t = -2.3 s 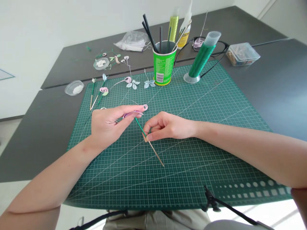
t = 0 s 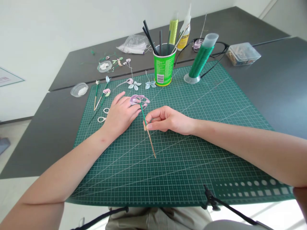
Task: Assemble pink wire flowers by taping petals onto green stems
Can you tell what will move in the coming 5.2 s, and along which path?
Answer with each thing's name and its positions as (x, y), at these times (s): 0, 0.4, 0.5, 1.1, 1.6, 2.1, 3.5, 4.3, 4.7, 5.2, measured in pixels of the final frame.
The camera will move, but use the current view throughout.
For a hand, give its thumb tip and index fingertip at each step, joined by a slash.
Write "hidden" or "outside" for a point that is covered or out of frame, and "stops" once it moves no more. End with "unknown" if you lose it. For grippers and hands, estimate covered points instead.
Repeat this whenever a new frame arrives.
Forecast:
green-wrapped stem with pink flower: (146, 126) (147, 126) (146, 126) (147, 126) (147, 117) (147, 114) (147, 118) stops
pink ring petal on wire: (145, 104) (144, 104) (144, 104) (144, 105) (141, 89) (129, 97) (132, 99) (137, 99) (129, 102) (138, 95)
left hand: (140, 109)/(143, 110) (137, 112)/(137, 114) (138, 113)/(135, 116) (139, 104)/(136, 115) (144, 111)/(140, 116) (145, 111)/(141, 111) (146, 115)/(145, 113) (134, 97)/(136, 99) (139, 104)/(132, 100) (135, 102)/(134, 95)
right hand: (143, 132)/(148, 129) (143, 133)/(149, 129) (143, 132)/(149, 129) (143, 132)/(149, 129) (144, 120)/(150, 119) (143, 118)/(149, 116) (142, 123)/(151, 122) (140, 123)/(151, 123) (140, 122)/(152, 122) (141, 121)/(151, 121)

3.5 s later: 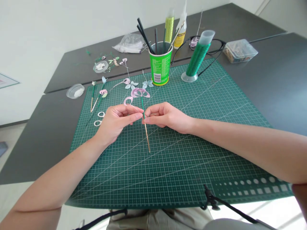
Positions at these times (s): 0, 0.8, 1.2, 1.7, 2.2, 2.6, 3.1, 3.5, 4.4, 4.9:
pink ring petal on wire: (128, 100) (133, 99) (125, 103) (134, 96) (135, 101) (138, 101) (131, 101) (128, 101) (133, 97) (133, 97)
left hand: (143, 116)/(142, 113) (131, 98)/(132, 100) (135, 104)/(128, 101) (131, 103)/(130, 96) (143, 108)/(140, 116) (140, 108)/(138, 105) (138, 106)/(134, 107) (136, 106)/(130, 107) (128, 102)/(129, 95) (146, 124)/(143, 105)

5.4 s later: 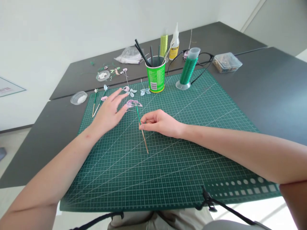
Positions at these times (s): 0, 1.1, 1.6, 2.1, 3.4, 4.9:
small pale bud on green wire: (112, 71) hidden (105, 63) hidden (92, 83) hidden

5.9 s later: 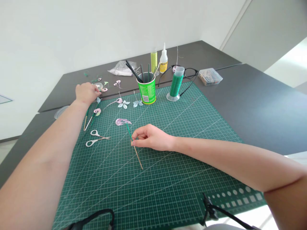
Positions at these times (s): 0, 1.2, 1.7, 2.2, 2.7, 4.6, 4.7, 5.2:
thin green wire with white beads: hidden hidden (85, 93) (86, 85) (89, 89) hidden hidden hidden
left hand: (100, 93)/(97, 93) (90, 80)/(88, 83) (89, 90)/(87, 91) (84, 85)/(86, 86) (85, 83)/(86, 84) unknown

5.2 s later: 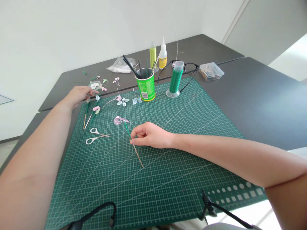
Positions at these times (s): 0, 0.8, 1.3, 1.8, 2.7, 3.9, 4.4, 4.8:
thin green wire with white beads: hidden hidden hidden hidden hidden (76, 93) (68, 90) (62, 89)
left hand: (94, 92)/(91, 95) (84, 100)/(84, 103) (84, 102)/(85, 104) (87, 98)/(88, 100) (91, 100)/(91, 102) (76, 96)/(77, 99) (74, 94)/(73, 95) (68, 91)/(68, 92)

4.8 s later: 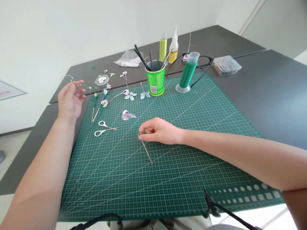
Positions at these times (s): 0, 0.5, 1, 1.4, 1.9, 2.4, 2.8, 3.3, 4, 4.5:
green-wrapped stem with pink flower: (140, 135) (140, 136) (142, 122) (141, 122) (140, 125) (141, 127) stops
pink ring petal on wire: (125, 114) (125, 115) (125, 113) (124, 113) (124, 114) (124, 114) (125, 112) (129, 107) (128, 108) (124, 114)
thin green wire with white beads: (72, 80) (51, 69) (134, 111) (135, 111) (134, 114) (131, 118) (129, 122) (128, 120) (129, 123) (127, 119)
left hand: (78, 82)/(78, 84) (64, 75)/(65, 75) (133, 115)/(134, 119) (136, 119)/(136, 120) (137, 120)/(134, 121) (135, 120)/(135, 121) (134, 121)/(128, 119) (127, 116)/(124, 114) (131, 123)/(131, 120) (121, 116)/(123, 120)
right hand: (137, 139)/(143, 139) (138, 139)/(144, 139) (136, 124)/(144, 124) (135, 125)/(144, 125) (133, 130)/(142, 128) (134, 131)/(144, 130) (136, 134)/(143, 134) (136, 131)/(144, 132) (136, 133)/(143, 133) (137, 134)/(143, 135)

